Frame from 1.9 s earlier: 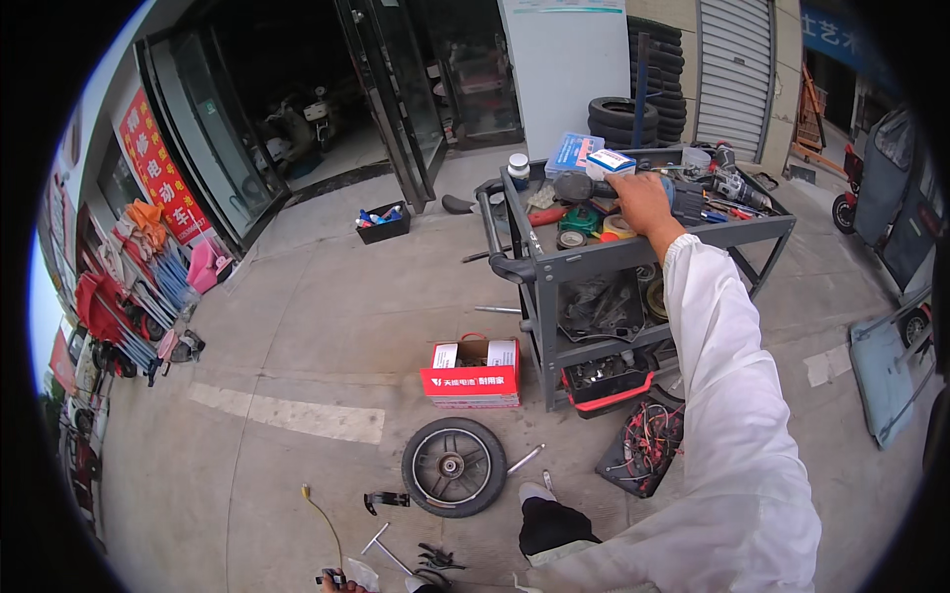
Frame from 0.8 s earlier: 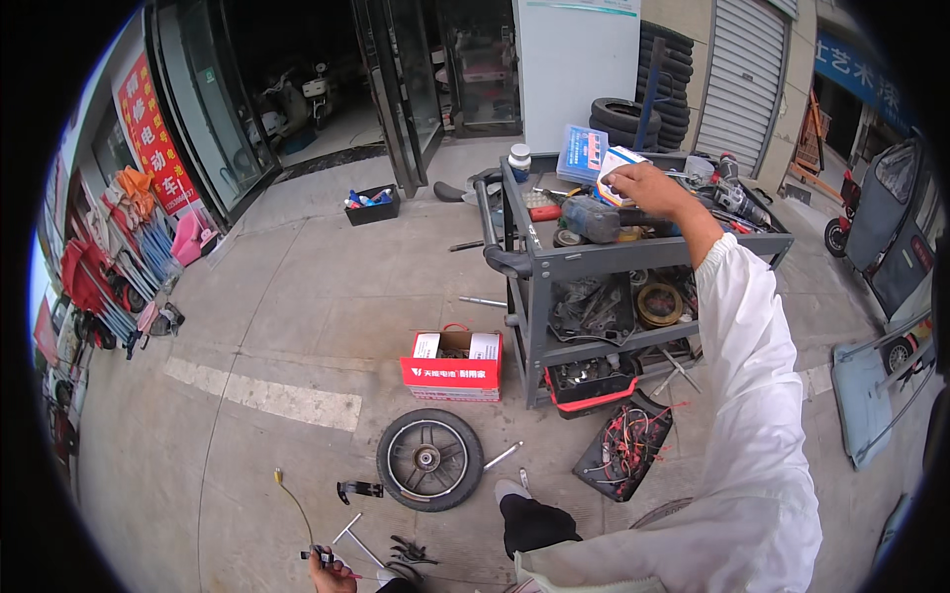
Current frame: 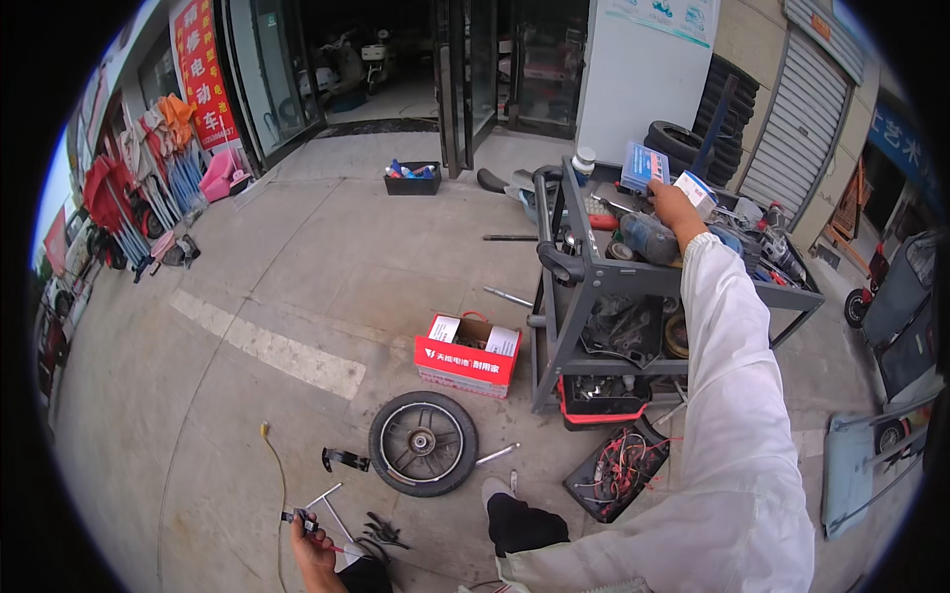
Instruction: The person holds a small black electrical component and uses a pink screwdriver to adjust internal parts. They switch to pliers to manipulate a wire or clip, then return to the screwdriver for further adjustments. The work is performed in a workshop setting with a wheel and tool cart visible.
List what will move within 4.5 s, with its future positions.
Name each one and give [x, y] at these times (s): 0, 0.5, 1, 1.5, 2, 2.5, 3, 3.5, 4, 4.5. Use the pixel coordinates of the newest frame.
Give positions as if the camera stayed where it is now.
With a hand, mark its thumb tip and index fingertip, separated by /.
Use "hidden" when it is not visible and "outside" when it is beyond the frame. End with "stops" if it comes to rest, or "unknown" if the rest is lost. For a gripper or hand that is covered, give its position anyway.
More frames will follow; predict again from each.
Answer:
small black component with QR label: [303, 519] [291, 515] [284, 482] [267, 492] [273, 482] [271, 483] stops
yellow and black long-nose pliers: [632, 194] [522, 249] [274, 503] [274, 517] [280, 486] [284, 498] [282, 505] stops
pink screwdriver: [332, 549] [322, 544] [312, 533] [301, 519] [303, 513] [295, 514] stops
left hand: [291, 515]/[298, 515] [285, 507]/[294, 508] [274, 481]/[286, 483] [259, 488]/[270, 493] [266, 479]/[273, 473] [260, 477]/[271, 468] [252, 478]/[274, 471] stops
right hand: [651, 201]/[650, 193] [644, 247]/[624, 240] [332, 500]/[323, 508] [312, 536]/[314, 524] [309, 499]/[305, 501] [322, 512]/[316, 524] [325, 520]/[311, 527] [322, 514]/[313, 526] [317, 506]/[324, 527] [313, 507]/[326, 526]

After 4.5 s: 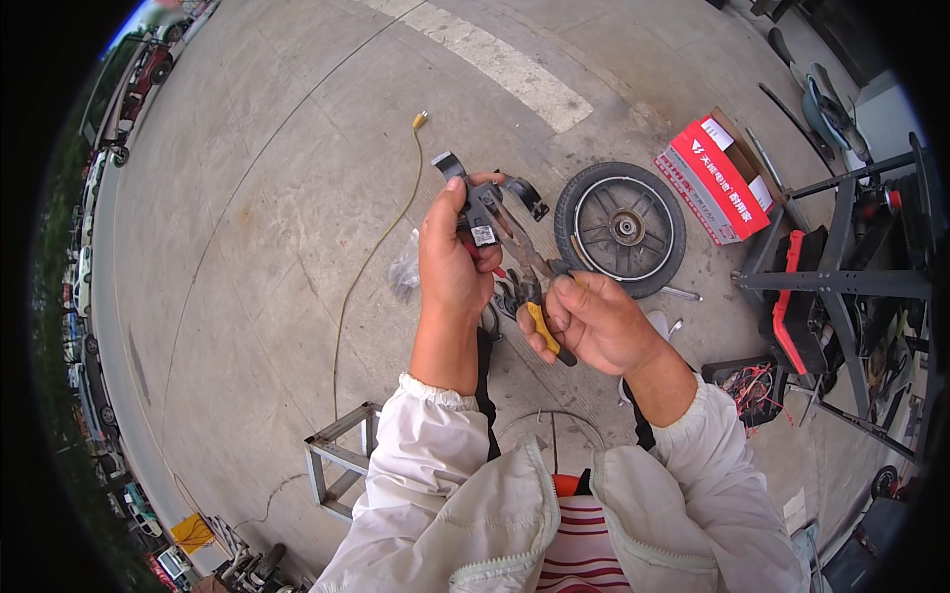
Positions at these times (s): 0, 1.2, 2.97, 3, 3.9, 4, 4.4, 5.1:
small black component with QR label: [475, 209] [472, 216] [481, 213] [481, 213] [444, 193] [443, 196] [458, 194] [470, 200]
yellow and black long-nose pliers: [531, 259] [519, 278] [525, 277] [525, 277] [547, 263] [552, 260] [576, 247] [569, 329]
left hand: [449, 179]/[497, 182] [440, 175]/[497, 196] [459, 172]/[505, 185] [458, 172]/[504, 185] [415, 183]/[461, 166] [415, 185]/[461, 167] [429, 180]/[474, 174] [449, 181]/[489, 179]
right hand: [564, 277]/[567, 319] [554, 309]/[504, 319] [541, 311]/[498, 309] [542, 309]/[499, 310] [548, 287]/[535, 290] [547, 287]/[546, 284] [571, 268]/[582, 254] [570, 325]/[585, 310]

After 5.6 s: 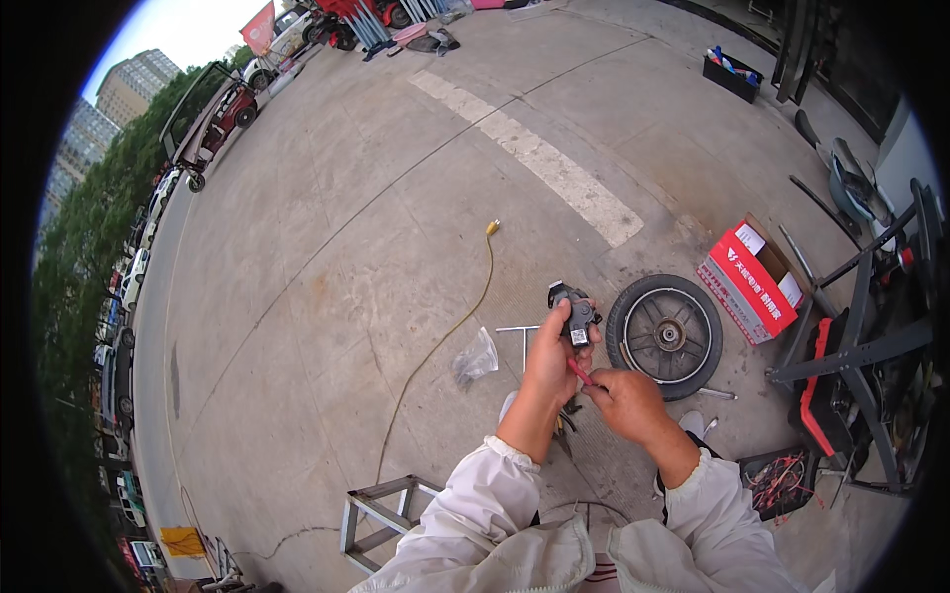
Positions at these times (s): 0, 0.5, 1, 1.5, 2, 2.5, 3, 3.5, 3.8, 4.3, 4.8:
small black component with QR label: [574, 314] [575, 308] [597, 315] [597, 315] [599, 322] [613, 334] [597, 321] [596, 320] [600, 320] [607, 326] [611, 332]
pink screwdriver: [582, 374] [643, 383] [641, 387] [633, 388] [651, 387] [688, 362] [643, 381] [641, 382] [638, 384] [680, 365] [698, 355]
left hand: [559, 300]/[589, 302] [560, 298]/[580, 294] [589, 302]/[608, 310] [590, 305]/[606, 312] [593, 309]/[606, 312] [610, 323]/[619, 324] [587, 303]/[606, 315] [588, 304]/[605, 315] [593, 309]/[606, 310] [603, 318]/[606, 314] [608, 325]/[613, 321]
right hand: [589, 392]/[594, 387] [624, 361]/[624, 339] [626, 363]/[633, 347] [618, 363]/[625, 348] [631, 359]/[634, 348] [652, 349]/[646, 354] [624, 360]/[632, 346] [621, 360]/[629, 345] [622, 358]/[630, 345] [649, 338]/[645, 343] [661, 334]/[654, 343]

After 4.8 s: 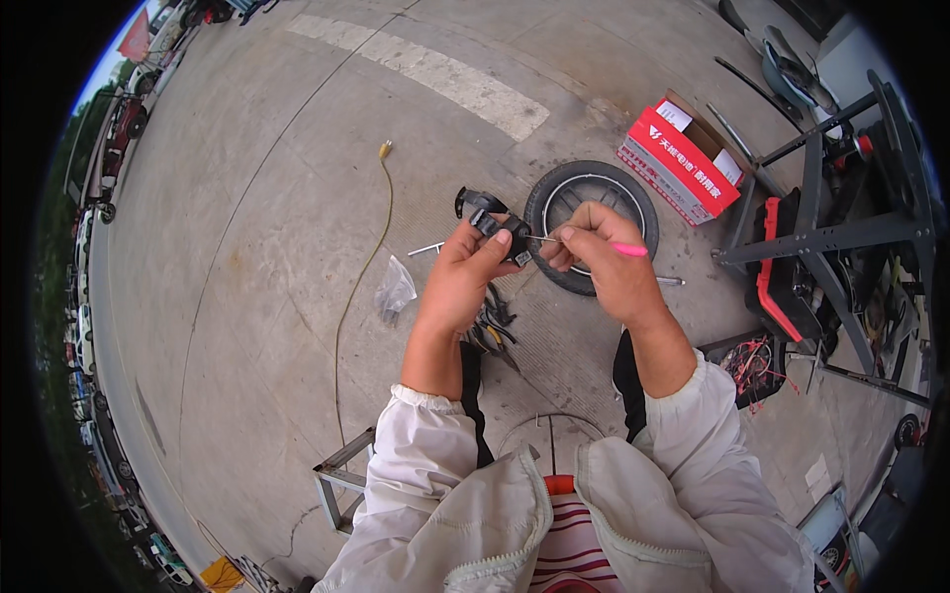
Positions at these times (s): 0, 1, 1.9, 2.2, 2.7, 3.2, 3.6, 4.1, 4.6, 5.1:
small black component with QR label: [508, 236] [497, 234] [501, 227] [513, 230] [515, 232] [516, 233] [517, 233] [489, 232] [492, 237] [493, 228]
pink screwdriver: [620, 248] [610, 248] [573, 267] [568, 265] [561, 268] [561, 268] [560, 270] [573, 261] [564, 277] [555, 281]
left hand: [501, 229]/[509, 223] [482, 218]/[505, 224] [487, 218]/[499, 210] [505, 224]/[517, 210] [514, 229]/[520, 214] [518, 231]/[522, 218] [519, 231]/[524, 221] [463, 217]/[486, 191] [473, 220]/[503, 194] [467, 216]/[486, 195]
right hand: [568, 228]/[561, 240] [554, 230]/[551, 239] [535, 238]/[540, 225] [538, 239]/[547, 224] [541, 242]/[548, 228] [542, 244]/[550, 231] [541, 245]/[550, 230] [534, 244]/[543, 212] [525, 257]/[527, 225] [517, 265]/[521, 231]

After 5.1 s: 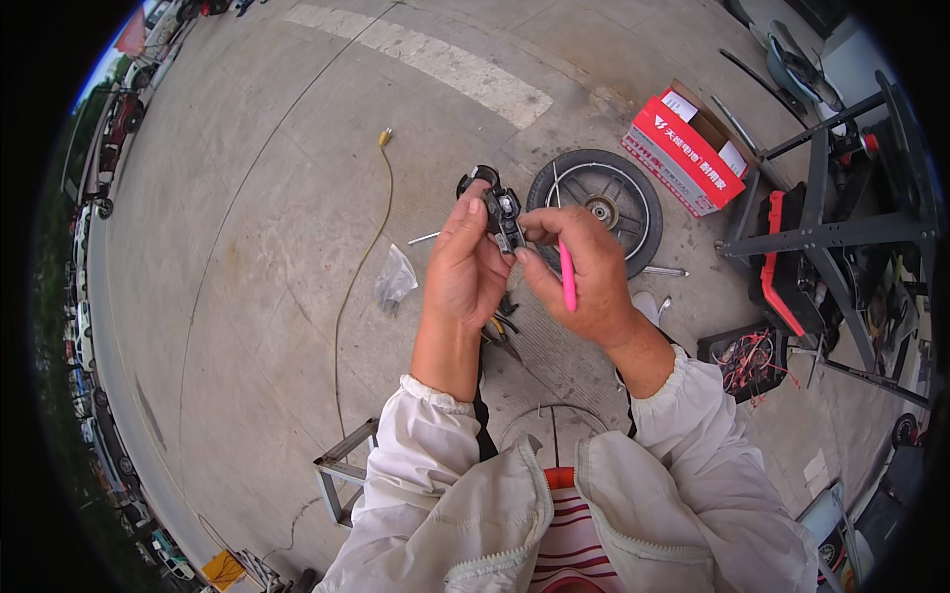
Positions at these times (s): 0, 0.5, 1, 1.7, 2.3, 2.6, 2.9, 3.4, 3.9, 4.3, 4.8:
small black component with QR label: [502, 215] [513, 208] [520, 210] [533, 211] [538, 220] [531, 213] [528, 213] [544, 225] [534, 222] [535, 217] [541, 227]
pink screwdriver: [567, 271] [589, 239] [590, 240] [597, 232] [595, 233] [600, 227] [586, 228] [589, 224] [584, 222] [582, 218] [587, 227]
left hand: [475, 203]/[494, 181] [479, 203]/[496, 191] [503, 231]/[497, 191] [523, 238]/[513, 203] [530, 246]/[525, 219] [538, 238]/[516, 204] [527, 232]/[516, 203] [534, 242]/[532, 207] [530, 236]/[523, 202] [523, 232]/[521, 198] [528, 240]/[532, 205]
right hand: [528, 254]/[532, 219] [558, 213]/[552, 200] [539, 233]/[532, 193] [554, 221]/[547, 201] [565, 222]/[554, 202] [555, 223]/[547, 206] [546, 229]/[548, 219] [546, 238]/[551, 216] [540, 245]/[550, 222] stops

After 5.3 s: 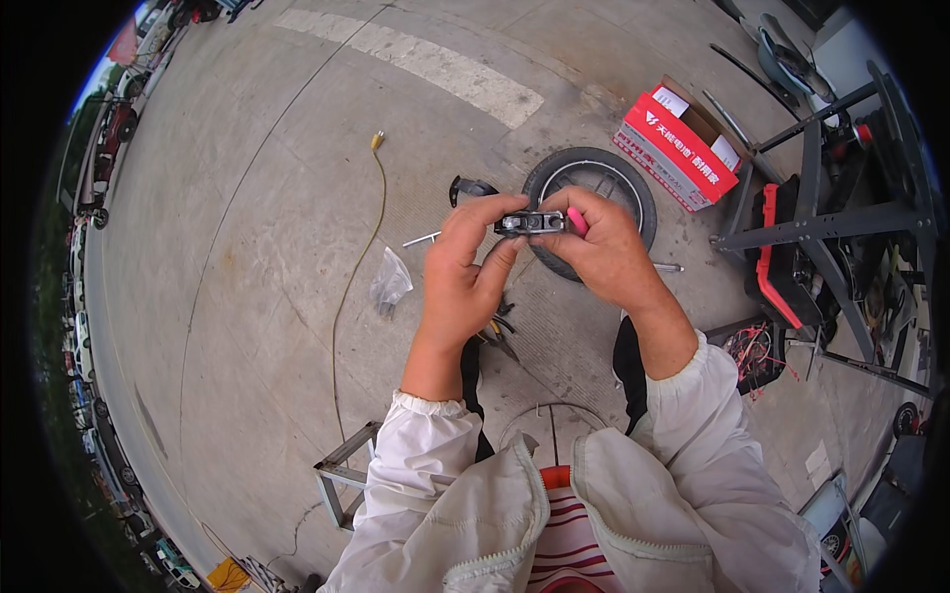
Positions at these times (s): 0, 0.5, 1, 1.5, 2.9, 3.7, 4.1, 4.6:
small black component with QR label: [530, 224] [515, 209] [514, 207] [513, 213] [508, 218] [501, 211] [500, 204] [516, 209]
pink screwdriver: [577, 219] [568, 217] [568, 230] [569, 212] [567, 213] [559, 226] [563, 214] [566, 209]
left hand: [519, 241]/[517, 205] [505, 221]/[498, 195] [507, 213]/[501, 193] [508, 215]/[504, 201] [501, 213]/[497, 197] [494, 211]/[489, 193] [501, 214]/[487, 185] [513, 226]/[502, 198]
right hand: [537, 244]/[541, 215] [535, 229]/[537, 220] [551, 200]/[538, 228] [547, 199]/[539, 229] [535, 212]/[536, 216] [533, 215]/[533, 220] [536, 216]/[531, 217] [541, 213]/[531, 213]

